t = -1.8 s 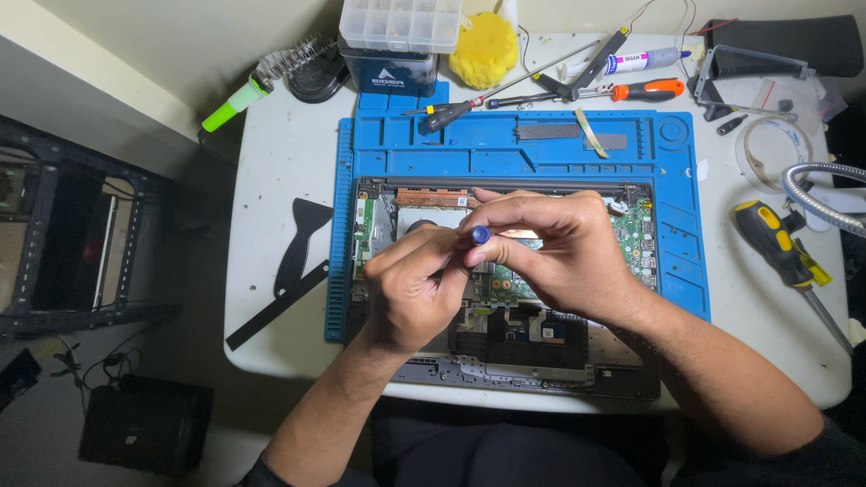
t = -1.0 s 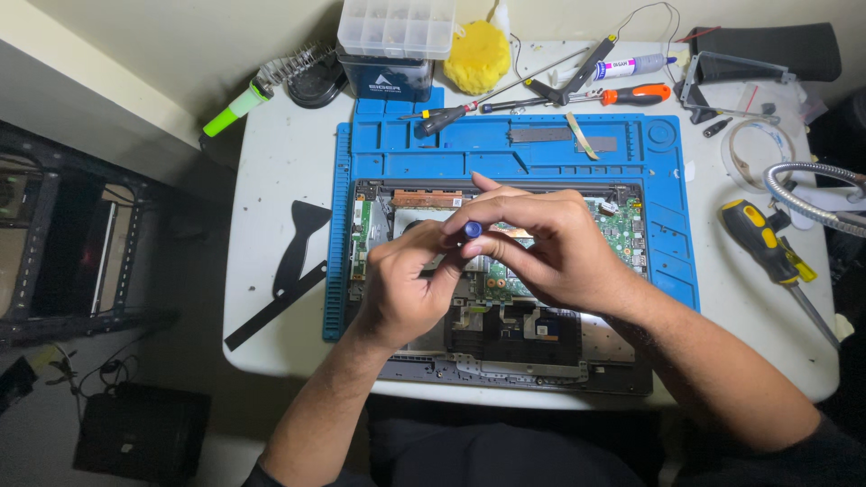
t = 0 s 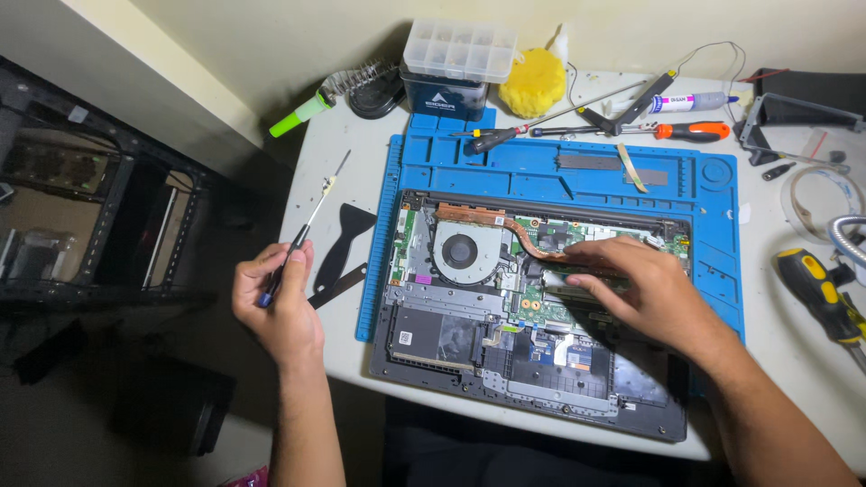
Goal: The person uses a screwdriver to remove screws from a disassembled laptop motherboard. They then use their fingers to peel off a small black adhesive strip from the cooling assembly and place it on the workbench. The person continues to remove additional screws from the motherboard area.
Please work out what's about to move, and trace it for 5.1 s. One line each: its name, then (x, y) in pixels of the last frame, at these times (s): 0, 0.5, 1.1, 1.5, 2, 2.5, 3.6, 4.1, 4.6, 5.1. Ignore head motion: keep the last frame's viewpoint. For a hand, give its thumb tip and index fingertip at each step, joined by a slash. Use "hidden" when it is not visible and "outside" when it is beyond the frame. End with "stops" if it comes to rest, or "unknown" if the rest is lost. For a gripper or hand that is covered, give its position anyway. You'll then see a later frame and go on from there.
blue-handled precision screwdriver: (292, 250) (340, 227) (363, 236) stops
left hand: (299, 253)/(287, 260) (340, 234)/(336, 236) (399, 241)/(396, 238) (495, 270)/(502, 266) (502, 269)/(504, 264) (496, 270)/(505, 272) (493, 259)/(503, 261) (482, 266)/(500, 267) (484, 271)/(495, 268) (484, 279)/(497, 274)
right hand: (574, 277)/(569, 251) (573, 288)/(570, 267) (550, 299)/(549, 282) (542, 306)/(543, 286) (540, 307)/(540, 287) (536, 310)/(535, 287) (522, 314)/(518, 278) (515, 291)/(515, 264) (514, 281)/(515, 270) (512, 288)/(516, 277)

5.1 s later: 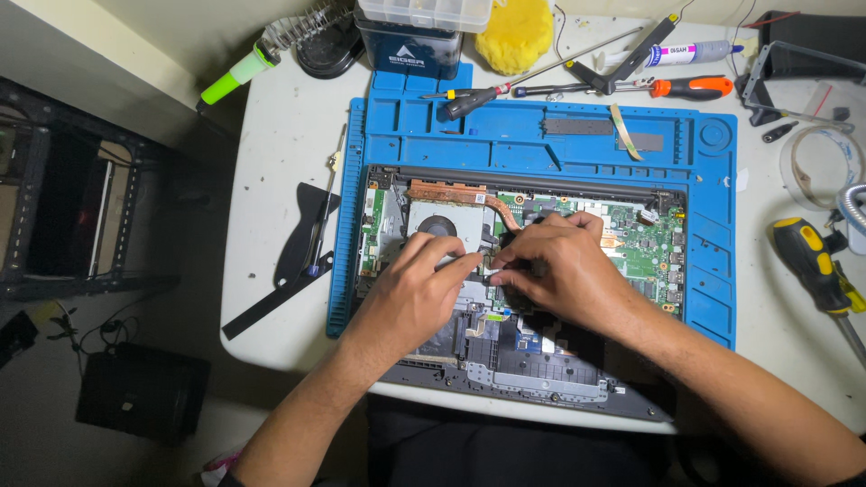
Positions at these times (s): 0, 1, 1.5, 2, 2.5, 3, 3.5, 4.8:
left hand: (463, 270)/(477, 263) (472, 248)/(480, 241) (478, 253)/(484, 244) (470, 249)/(477, 250) (472, 250)/(482, 247) (475, 251)/(482, 250) (490, 251)/(488, 246) (494, 252)/(496, 250)
right hand: (494, 277)/(498, 264) (499, 307)/(495, 262) (491, 271)/(492, 255) (496, 253)/(496, 246) (502, 272)/(505, 267) (488, 290)/(489, 285) (494, 300)/(491, 284) (505, 305)/(502, 264)

